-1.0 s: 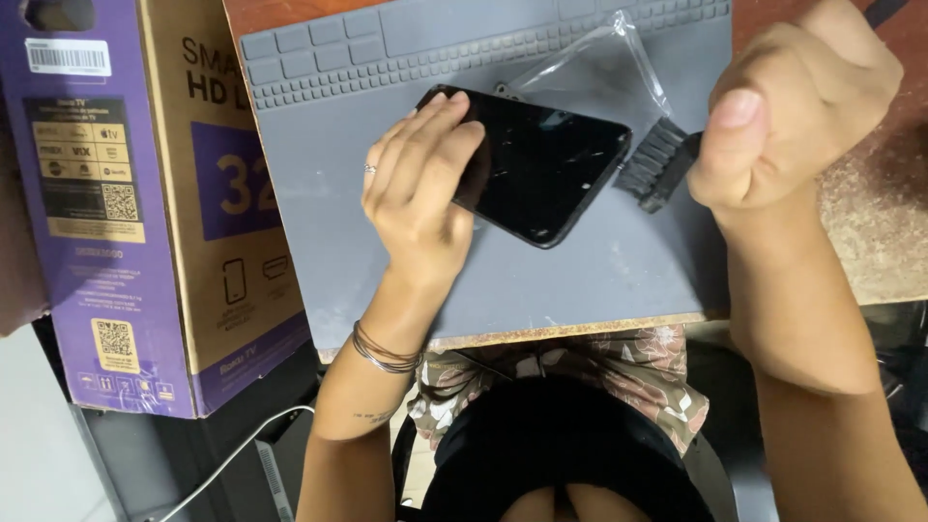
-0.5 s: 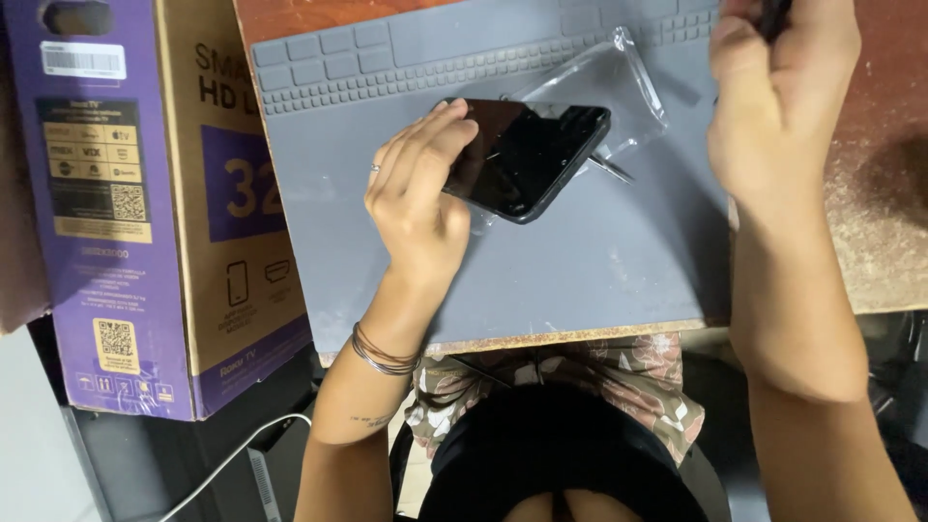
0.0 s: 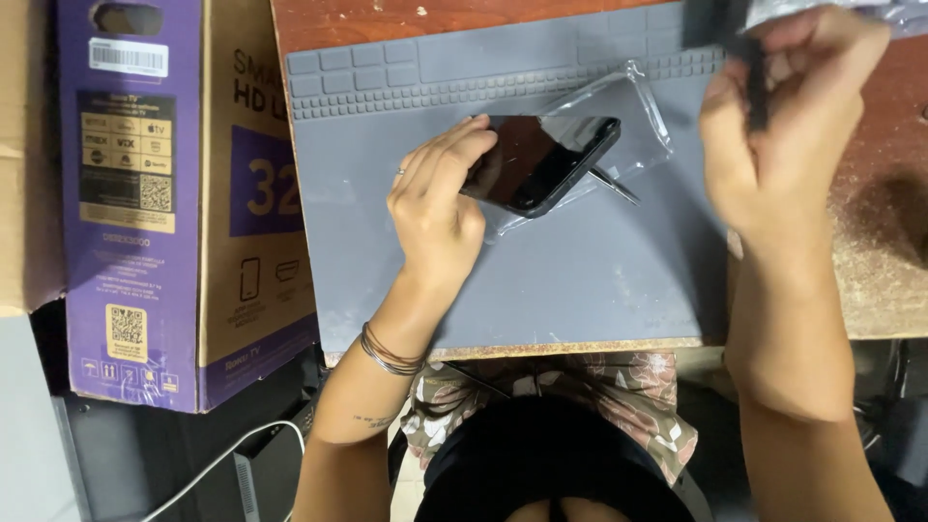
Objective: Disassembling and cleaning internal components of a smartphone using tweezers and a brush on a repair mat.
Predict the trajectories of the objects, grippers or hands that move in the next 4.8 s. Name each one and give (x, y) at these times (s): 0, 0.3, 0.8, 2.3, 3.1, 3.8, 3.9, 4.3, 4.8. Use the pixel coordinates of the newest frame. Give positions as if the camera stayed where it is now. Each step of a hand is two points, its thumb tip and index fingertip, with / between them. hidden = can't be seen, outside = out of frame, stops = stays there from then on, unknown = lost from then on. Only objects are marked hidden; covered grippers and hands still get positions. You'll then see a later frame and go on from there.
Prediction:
black smartphone with exposed internals: (529, 164) (528, 163) (546, 171) (553, 134) (523, 166) (554, 175) (541, 163) (488, 105) (546, 163)
black cleaning brush: (753, 65) (732, 93) (740, 113) (795, 40) (726, 72) (635, 171) (746, 153) (682, 58) (707, 55)
left hand: (451, 203)/(492, 142) (451, 205)/(490, 143) (452, 194)/(500, 147) (458, 175)/(495, 157) (488, 200)/(438, 216) (527, 202)/(482, 183) (516, 188)/(455, 162) (426, 128)/(388, 105) (414, 146)/(518, 139)
right hand: (722, 67)/(779, 41) (761, 94)/(756, 79) (759, 147)/(732, 130) (815, 23)/(782, 34) (723, 55)/(704, 82) (598, 228)/(624, 207) (723, 144)/(741, 142) (672, 60)/(664, 46) (661, 87)/(648, 140)

